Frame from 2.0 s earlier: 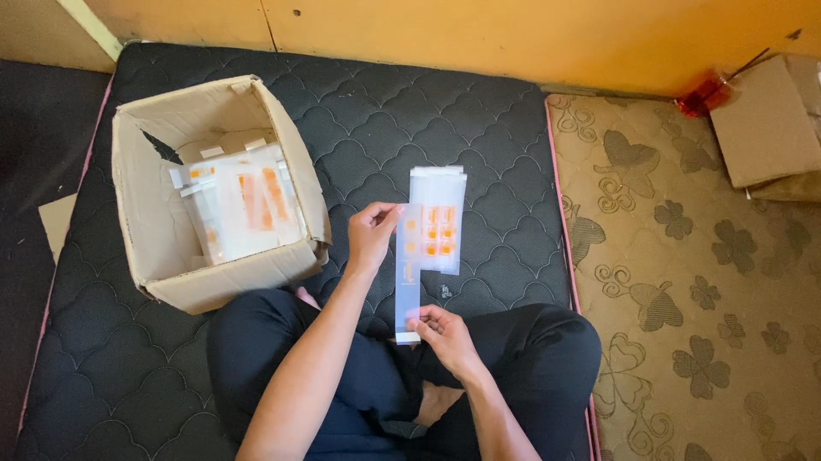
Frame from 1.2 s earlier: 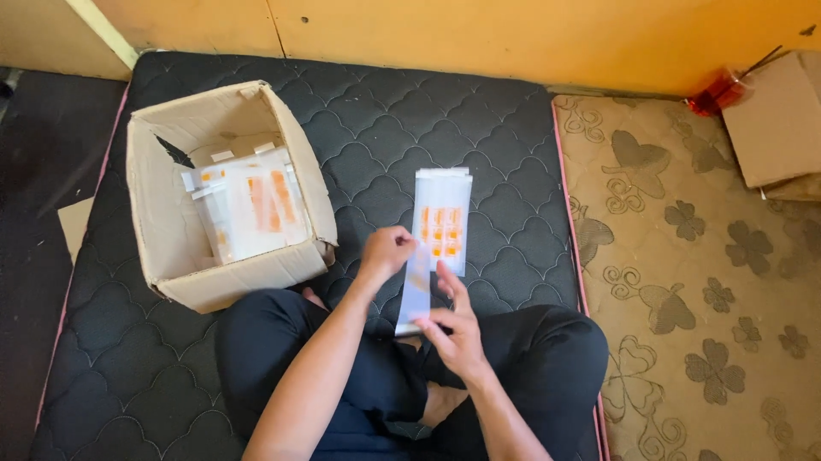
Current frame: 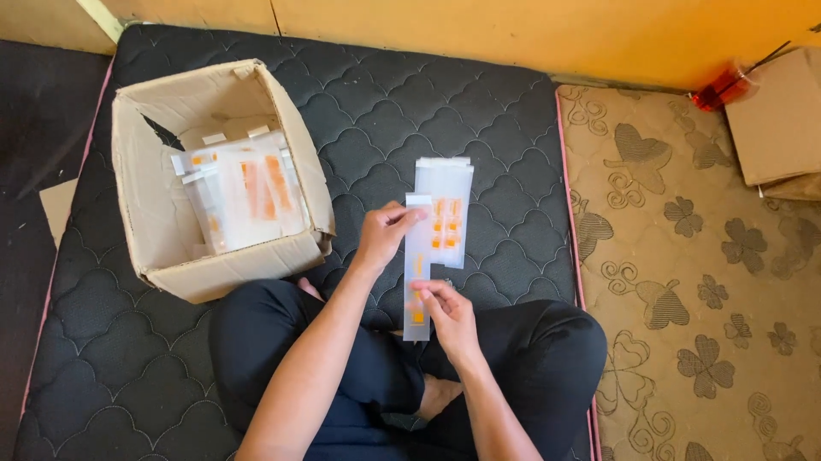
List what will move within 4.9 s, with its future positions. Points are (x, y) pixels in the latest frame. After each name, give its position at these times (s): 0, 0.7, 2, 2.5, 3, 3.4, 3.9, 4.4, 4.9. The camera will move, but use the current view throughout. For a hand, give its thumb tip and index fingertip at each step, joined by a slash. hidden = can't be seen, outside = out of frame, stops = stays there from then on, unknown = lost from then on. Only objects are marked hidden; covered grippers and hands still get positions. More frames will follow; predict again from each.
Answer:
translucent plastic sleeve with orange print: (417, 266) (416, 267) (413, 266) (417, 268) (437, 235) (454, 209) (456, 205) (455, 208) hidden
left hand: (423, 215)/(422, 218) (421, 215)/(421, 221) (417, 218)/(417, 216) (417, 220)/(421, 226) (430, 182)/(430, 178) (453, 170)/(453, 168) (446, 174)/(435, 154) (446, 183)/(442, 174) (284, 119)/(279, 120)
right hand: (421, 291)/(412, 285) (419, 332)/(408, 331) (411, 336)/(416, 331) (421, 331)/(428, 321) (451, 286)/(457, 284) (453, 256)/(450, 251) (451, 249)/(448, 247) (448, 248)/(456, 247) (333, 221)/(338, 209)

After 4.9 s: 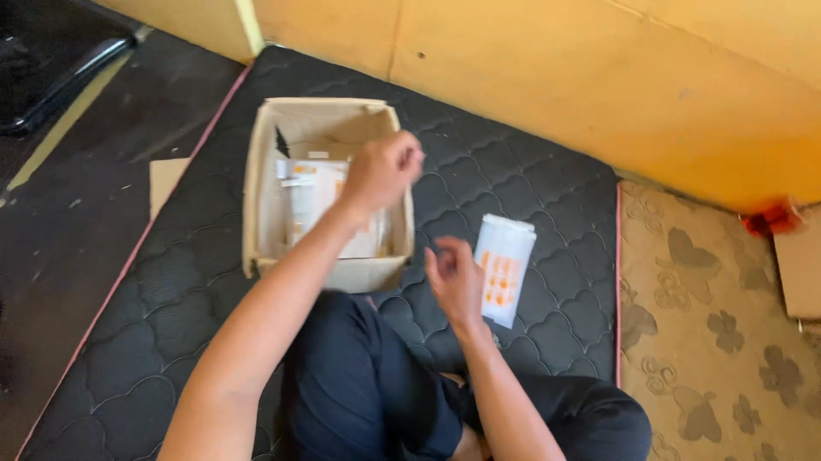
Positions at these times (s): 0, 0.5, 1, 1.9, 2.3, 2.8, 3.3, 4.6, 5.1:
translucent plastic sleeve with orange print: hidden hidden hidden (331, 208) (376, 175) (452, 222) (536, 254) (512, 311) (511, 306)
left hand: (419, 158)/(414, 158) (304, 248)/(307, 241) (317, 240)/(308, 234) (318, 204)/(319, 208) (341, 209)/(342, 212) (371, 236)/(384, 228) (472, 270)/(469, 266) (477, 294)/(475, 294) (475, 288)/(473, 288)
right hand: (428, 254)/(437, 245) (341, 250)/(330, 240) (339, 262)/(342, 258) (343, 215)/(341, 197) (397, 145)/(403, 145) (488, 133)/(477, 132) (543, 237)/(534, 219) (565, 327)/(558, 328) (563, 322)/(552, 323)

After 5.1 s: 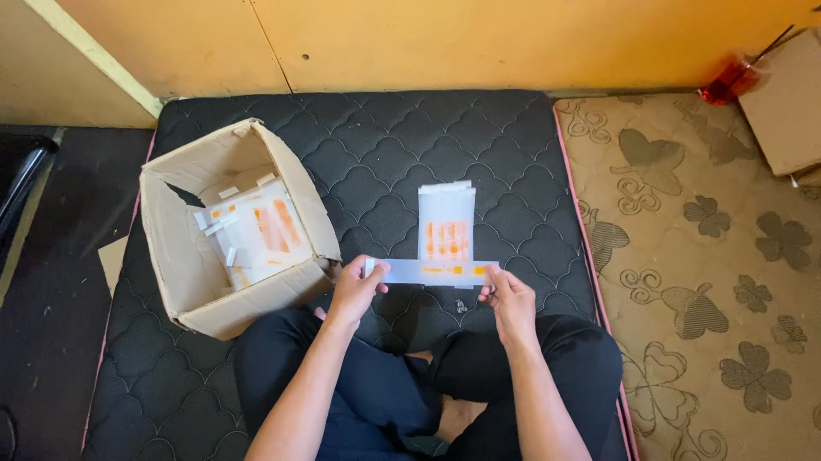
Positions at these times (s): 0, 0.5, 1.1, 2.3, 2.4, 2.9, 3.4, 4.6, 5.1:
translucent plastic sleeve with orange print: (432, 271) (434, 272) (434, 273) (443, 292) (437, 282) (428, 278) (428, 281) (427, 282) (446, 257)
left hand: (386, 268)/(388, 268) (387, 267)/(389, 267) (388, 269)/(392, 268) (431, 233)/(432, 234) (426, 221)/(427, 221) (430, 218)/(430, 220) (428, 220)/(427, 221) (428, 219)/(428, 224) (395, 233)/(400, 233)
right hand: (492, 268)/(484, 273) (493, 267)/(485, 272) (490, 270)/(484, 270) (439, 301)/(441, 304) (435, 306)/(436, 309) (420, 320)/(420, 321) (421, 324)/(421, 324) (421, 323)/(421, 329) (483, 284)/(483, 286)

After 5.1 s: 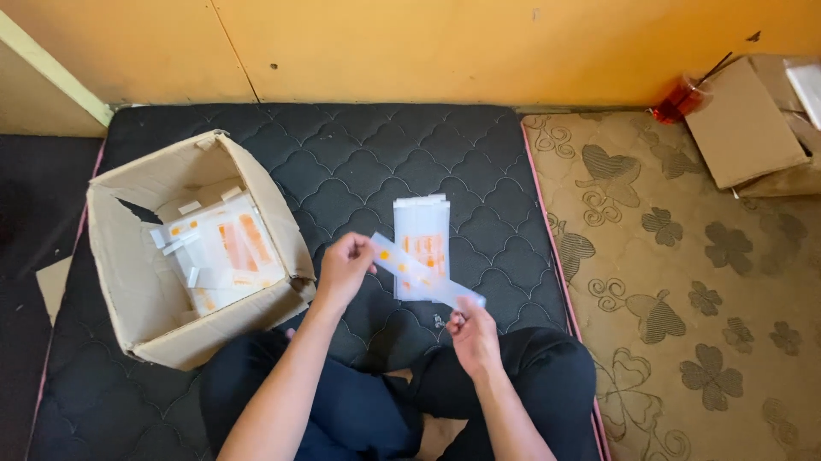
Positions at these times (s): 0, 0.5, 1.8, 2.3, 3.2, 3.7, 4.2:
translucent plastic sleeve with orange print: (425, 274) (452, 316) (417, 293) (418, 292) (440, 295) (427, 315) (412, 296)
left hand: (373, 252)/(378, 252) (417, 315)/(420, 316) (355, 293)/(359, 294) (357, 293)/(359, 295) (386, 321)/(384, 318) (426, 285)/(425, 284) (405, 240)/(404, 244)
right hand: (461, 300)/(461, 302) (429, 310)/(434, 317) (462, 289)/(462, 287) (463, 290)/(463, 289) (480, 268)/(479, 264) (423, 291)/(427, 290) (412, 320)/(414, 318)

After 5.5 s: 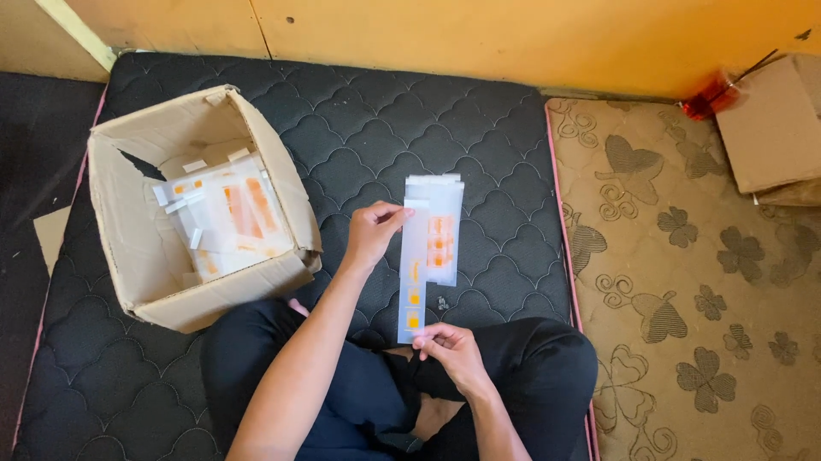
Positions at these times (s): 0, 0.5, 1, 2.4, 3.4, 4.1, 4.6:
translucent plastic sleeve with orange print: (413, 271) (410, 274) (408, 280) (409, 295) (409, 291) (410, 293) (419, 277)
left hand: (410, 213)/(411, 211) (407, 216)/(408, 213) (405, 218)/(406, 220) (419, 227)/(421, 226) (417, 226)/(418, 232) (416, 227)/(416, 235) (398, 221)/(403, 227)
right hand: (417, 342)/(414, 335) (415, 345)/(412, 338) (410, 350)/(407, 344) (420, 311)/(406, 312) (415, 345)/(406, 350) (415, 349)/(405, 352) (433, 330)/(448, 330)

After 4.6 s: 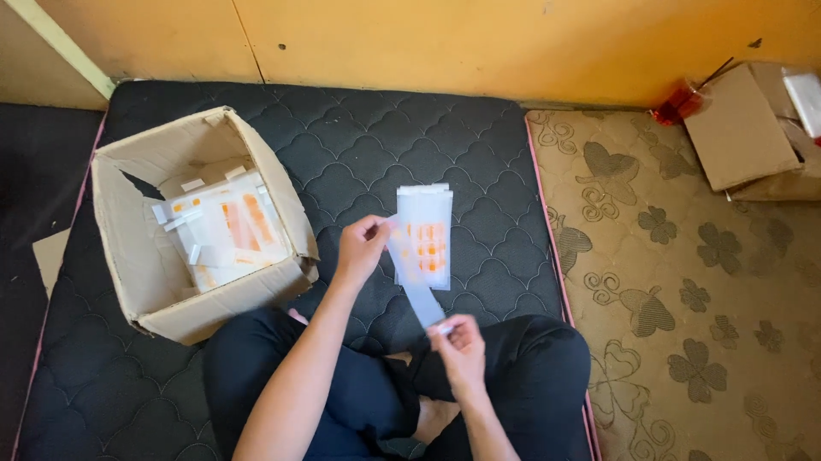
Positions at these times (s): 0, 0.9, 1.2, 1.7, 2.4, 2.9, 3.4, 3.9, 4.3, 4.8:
translucent plastic sleeve with orange print: (414, 278) (431, 280) (432, 271) (429, 272) (429, 274) (429, 274) (448, 287) (421, 318) (411, 293) (401, 286)
left hand: (391, 225)/(397, 231) (388, 283)/(391, 284) (373, 270)/(374, 273) (373, 267)/(376, 267) (373, 269)/(376, 271) (374, 267)/(376, 271) (403, 315)/(404, 305) (431, 293)/(428, 291) (412, 237)/(412, 242) (400, 230)/(400, 235)
right hand: (430, 330)/(445, 329) (421, 273)/(425, 282) (462, 267)/(462, 268) (467, 269)/(466, 277) (466, 269)/(465, 281) (469, 269)/(467, 283) (477, 264)/(475, 261) (419, 295)/(421, 298) (413, 312)/(412, 313) (405, 339)/(411, 327)

